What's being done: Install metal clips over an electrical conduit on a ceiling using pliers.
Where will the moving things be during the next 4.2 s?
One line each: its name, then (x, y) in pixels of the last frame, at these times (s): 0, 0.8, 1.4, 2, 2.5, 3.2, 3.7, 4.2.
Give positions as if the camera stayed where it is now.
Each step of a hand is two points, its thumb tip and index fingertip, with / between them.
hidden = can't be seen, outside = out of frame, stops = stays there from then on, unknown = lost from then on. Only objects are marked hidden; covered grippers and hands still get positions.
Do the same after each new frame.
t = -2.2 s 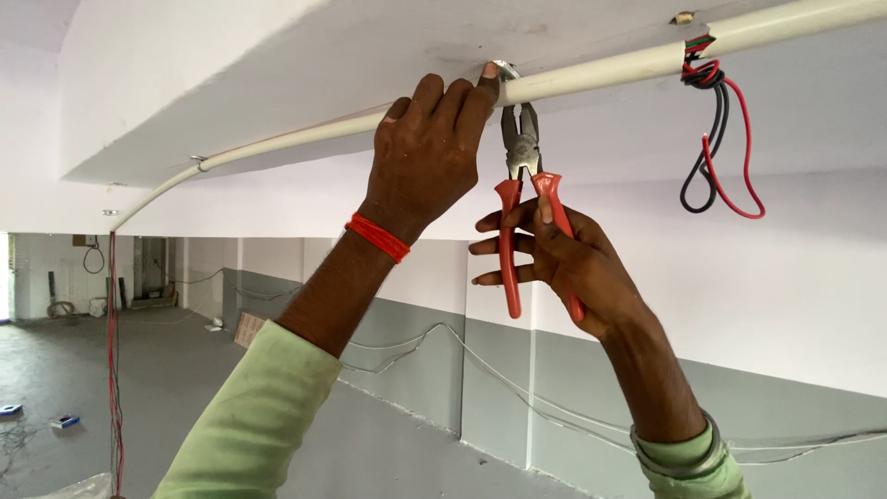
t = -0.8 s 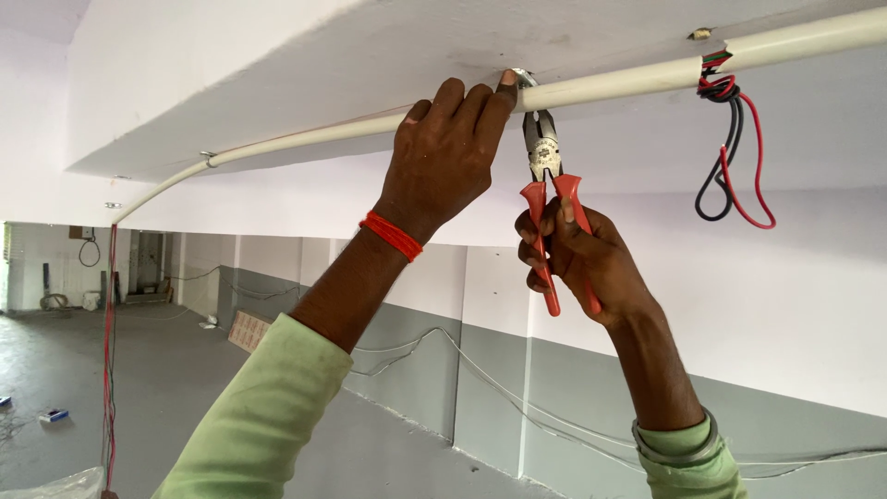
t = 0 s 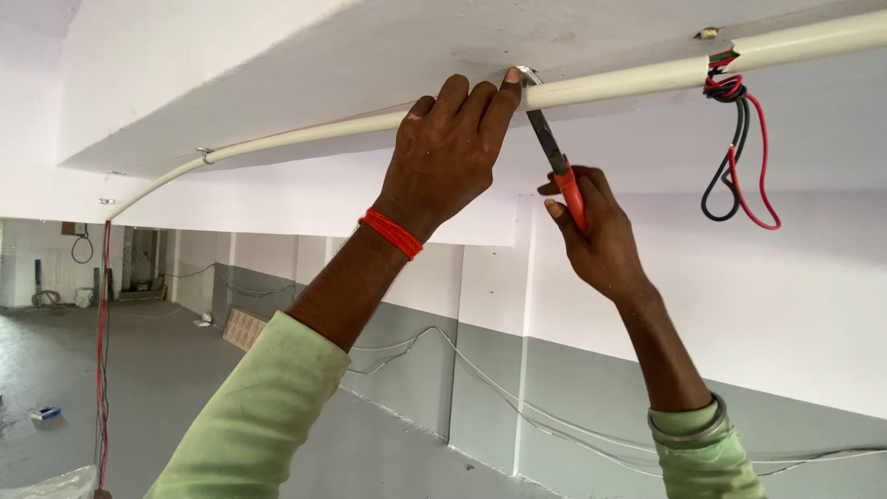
red-handled pliers: (561, 169) (578, 152) (580, 163) (585, 167) (583, 166) (592, 161) (577, 163) (578, 162)
left hand: (483, 107)/(509, 63) (481, 102)/(503, 58) (481, 100)/(506, 58) (488, 99)/(510, 57) (493, 91)/(512, 50) (488, 99)/(505, 61) (489, 94)/(513, 61) (488, 92)/(522, 39)
right hand: (550, 200)/(552, 174) (567, 176)/(572, 166) (570, 194)/(582, 176) (571, 197)/(584, 192) (573, 200)/(576, 186) (591, 193)/(602, 173) (562, 199)/(574, 194) (556, 192)/(568, 202)

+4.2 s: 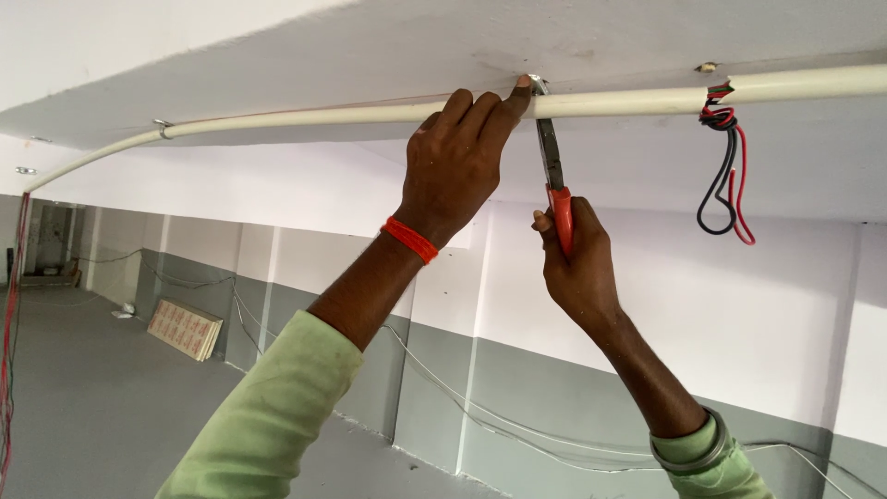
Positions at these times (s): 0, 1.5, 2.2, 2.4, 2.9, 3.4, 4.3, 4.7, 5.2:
red-handled pliers: (557, 190) (610, 338) (535, 445) (561, 445) (593, 293) (494, 207) (480, 187) (476, 201) (462, 191)
left hand: (484, 119)/(521, 77) (504, 188)/(513, 147) (519, 378)/(512, 358) (528, 378)/(525, 355) (446, 130)/(459, 109) (456, 114)/(452, 114) (452, 115)/(454, 111) stops
right hand: (536, 215)/(545, 225) (623, 394)/(630, 364) outside/(531, 432) (541, 477)/(546, 452) (550, 354)/(583, 370) (475, 272)/(453, 296) (478, 277)/(441, 264) (473, 300)/(436, 275) (450, 273)/(426, 261)

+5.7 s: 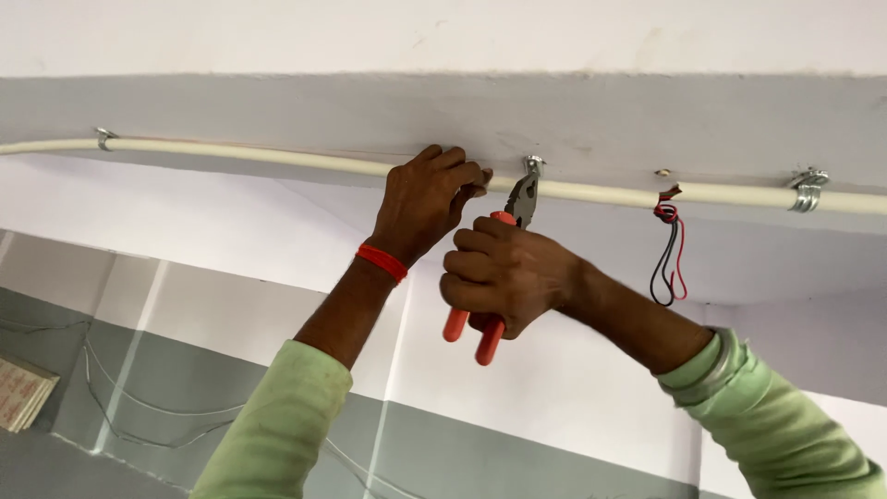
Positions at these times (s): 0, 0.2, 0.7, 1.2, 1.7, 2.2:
red-handled pliers: (500, 233) (499, 256) (502, 262) (500, 239) (492, 274) (500, 271)
right hand: (477, 349)/(467, 310) (486, 327)/(464, 308) (474, 321)/(466, 314) (473, 310)/(463, 300) (469, 355)/(467, 347) (473, 333)/(473, 325)

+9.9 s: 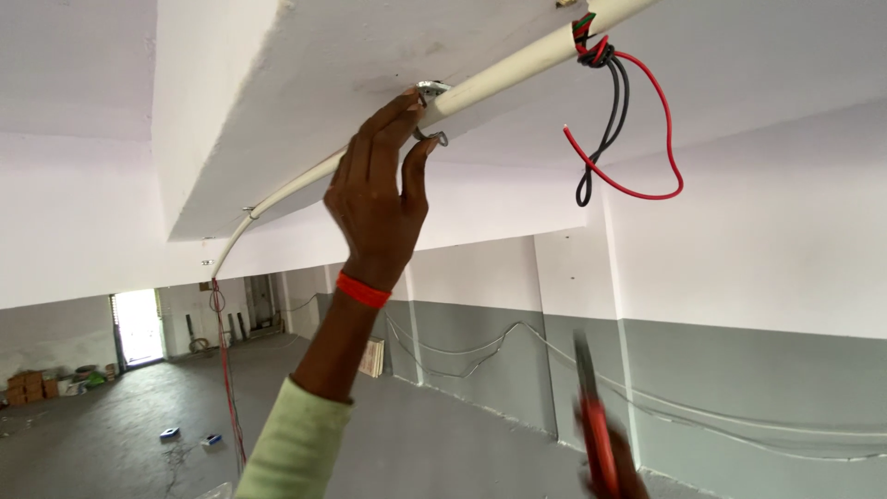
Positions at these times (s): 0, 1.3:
red-handled pliers: (593, 413) (551, 216)
curved metal saddle clip: (427, 133) (358, 365)
left hand: (429, 132)/(414, 115) (362, 384)/(366, 346)
right hand: outside/(582, 444) (559, 275)/(554, 213)

